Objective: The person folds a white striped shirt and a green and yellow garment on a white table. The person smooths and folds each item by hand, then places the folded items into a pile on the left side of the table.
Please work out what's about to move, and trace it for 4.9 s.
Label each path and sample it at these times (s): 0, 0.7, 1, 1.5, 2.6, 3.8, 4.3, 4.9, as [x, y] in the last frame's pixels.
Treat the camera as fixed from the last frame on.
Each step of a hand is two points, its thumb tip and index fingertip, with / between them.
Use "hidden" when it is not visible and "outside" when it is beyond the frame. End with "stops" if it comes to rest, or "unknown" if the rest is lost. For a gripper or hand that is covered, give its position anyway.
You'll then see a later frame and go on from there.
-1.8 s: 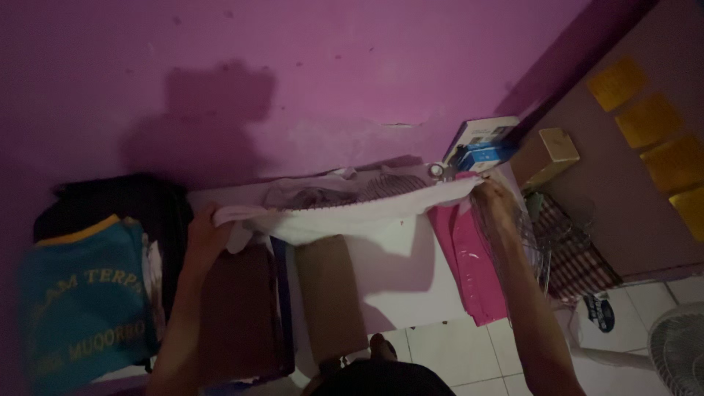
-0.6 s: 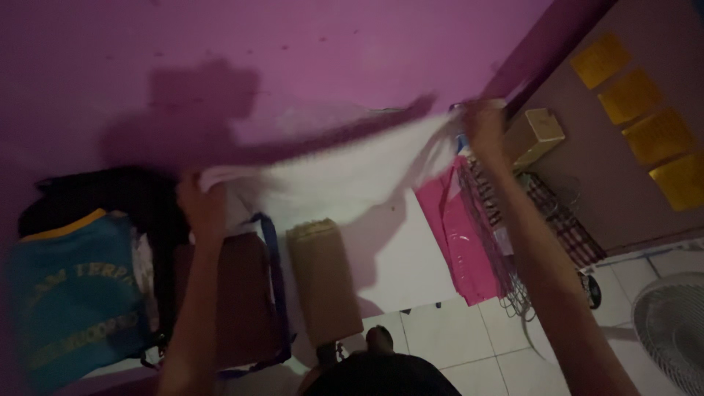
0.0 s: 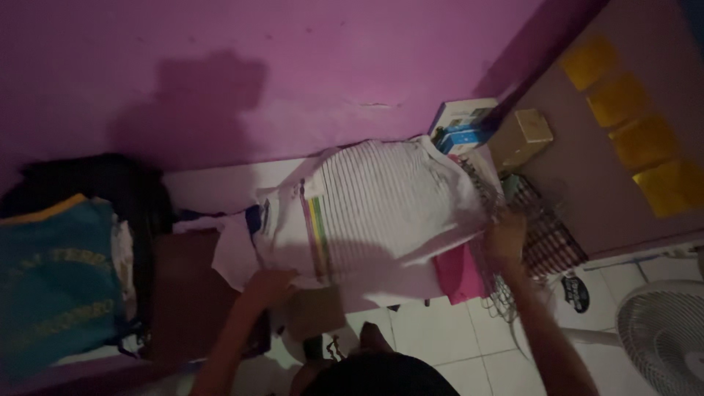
white striped shirt: [368, 215] [376, 226] [375, 228] [369, 214] [367, 208] [347, 220] stops
maroon-topped stack of folded clothes: [198, 291] [198, 291] [198, 291] [198, 291] [198, 291] [208, 294] [200, 286] [195, 227]
left hand: [299, 288]/[298, 272] [301, 293]/[294, 277] [279, 278]/[271, 264] [279, 216]/[266, 199] [166, 279]/[125, 290] [120, 330]/[110, 333] [206, 316]/[212, 314] [195, 266]/[205, 255]
right hand: [484, 226]/[487, 214] [484, 239]/[491, 243] [480, 237]/[487, 236] [458, 227]/[462, 216] [284, 258]/[278, 245] [268, 276]/[273, 279] [267, 307]/[270, 275] [261, 226]/[260, 218]

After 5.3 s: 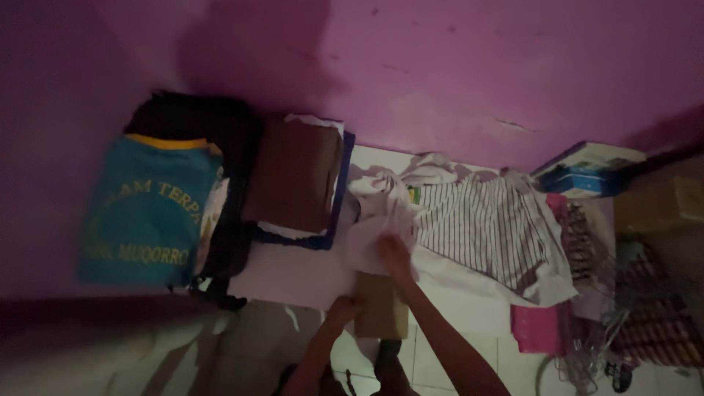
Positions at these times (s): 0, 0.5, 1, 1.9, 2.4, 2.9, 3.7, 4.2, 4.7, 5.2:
white striped shirt: [460, 225] [444, 229] [444, 229] [444, 229] [444, 229] [444, 229] [451, 226] [457, 229] [458, 247] [453, 257]
folded tan garment: [381, 303] [312, 284] [307, 274] [232, 229] [188, 94] [200, 108] stops
left hand: [370, 302]/[368, 298] [276, 278]/[270, 265] [301, 272]/[301, 262] [152, 226]/[154, 193] [131, 70]/[123, 52] [276, 173]/[275, 158] [364, 223]/[346, 206] [325, 227]/[313, 209] [301, 277]/[297, 266] [311, 279]/[305, 269]
right hand: [380, 232]/[376, 233] [353, 269]/[350, 262] [336, 293]/[323, 264] [305, 237]/[297, 219] [245, 123]/[241, 108] [281, 162]/[278, 150] [516, 271]/[546, 255] [522, 270]/[521, 260] [569, 318]/[577, 311] [550, 339]/[553, 329]

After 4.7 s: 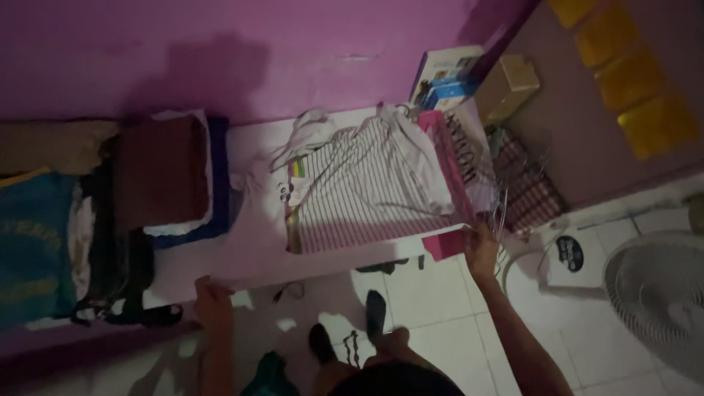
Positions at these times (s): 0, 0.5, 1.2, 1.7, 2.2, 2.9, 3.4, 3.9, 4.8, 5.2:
white striped shirt: [343, 196] [351, 208] [346, 204] [340, 176] [339, 168] [338, 149] [347, 156] [347, 166] [351, 185] [345, 188]
left hand: [216, 275]/[209, 267] [238, 276]/[231, 269] [283, 175]/[278, 164] [269, 143]/[267, 133] [235, 121]/[223, 110] [225, 114]/[206, 102] [286, 126]/[278, 107] [421, 176]/[439, 163] [274, 204]/[268, 188] [271, 201]/[257, 188]
right hand: [465, 224]/[468, 216] [458, 249]/[458, 239] [404, 172]/[405, 161] [382, 109]/[390, 104] [392, 98]/[399, 98] [428, 73]/[423, 74] [426, 152]/[432, 139] [461, 233]/[463, 226] [425, 258]/[430, 233] [393, 262]/[397, 241]

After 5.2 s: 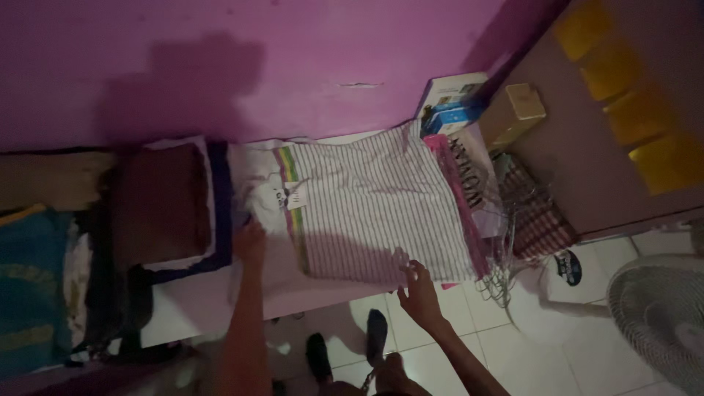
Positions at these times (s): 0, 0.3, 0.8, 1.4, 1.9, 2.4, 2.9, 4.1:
white striped shirt: [347, 209] [355, 213] [353, 212] [358, 224] [351, 229] stops
left hand: [269, 223]/[255, 209] [271, 230]/[272, 232] [278, 283]/[289, 285] [287, 264]/[295, 261] [297, 249]/[300, 249] [289, 234]/[298, 226] [290, 235]/[300, 231] [293, 264]/[294, 233]
right hand: [397, 285]/[401, 262] [361, 278]/[363, 263] [323, 233]/[297, 242] [317, 262]/[314, 238] [319, 264]/[314, 257] [313, 281]/[310, 260] [320, 275]/[310, 260] [340, 255]/[352, 263]

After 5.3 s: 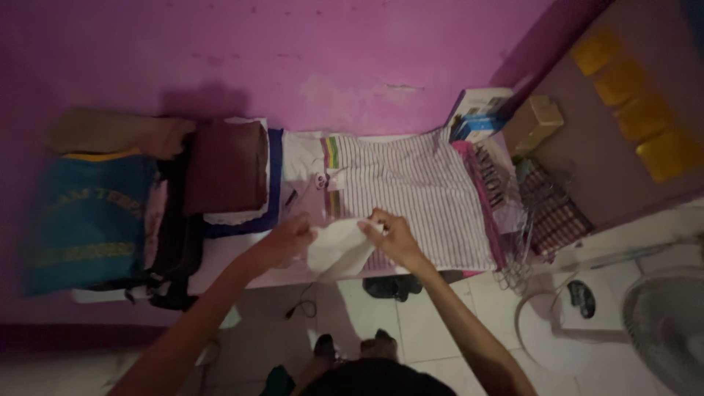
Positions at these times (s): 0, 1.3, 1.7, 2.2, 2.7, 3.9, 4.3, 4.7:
white striped shirt: [383, 200] [391, 205] [383, 206] [385, 204] [383, 202] [379, 183] [380, 185] [381, 209]
left hand: [315, 234]/[310, 237] [317, 270]/[316, 273] [320, 206]/[308, 203] [307, 252]/[294, 239] [300, 244]/[287, 248] [301, 226]/[289, 212] [287, 239]/[277, 235] [270, 255]/[258, 256]
right hand: [361, 225]/[367, 233] [331, 234]/[333, 224] [397, 268]/[401, 240] [468, 266]/[459, 239] [460, 256]/[471, 242] [473, 215]/[488, 196] [481, 216]/[489, 210] [488, 229]/[492, 219]

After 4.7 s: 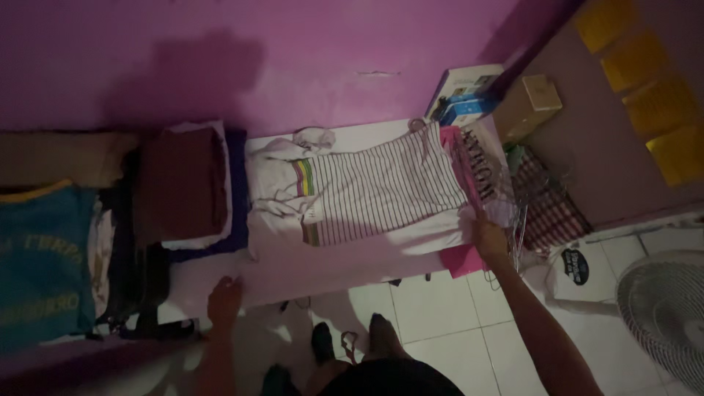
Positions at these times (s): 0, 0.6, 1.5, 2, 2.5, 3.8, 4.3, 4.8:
white striped shirt: [357, 207] [361, 225] [361, 218] [363, 214] [364, 222] stops
left hand: [242, 269]/[230, 270] [240, 289]/[231, 286] [302, 220]/[307, 219] [313, 236]/[313, 219] [293, 234]/[303, 199] [269, 295]/[276, 280] [252, 290]/[262, 276] [270, 282]/[275, 262]
right hand: [471, 218]/[475, 207] [475, 243]/[487, 228] [370, 257]/[373, 232] [350, 254]/[347, 239] [357, 211]/[331, 219] [420, 230]/[425, 227] [402, 252]/[404, 253] [404, 253]/[405, 253]

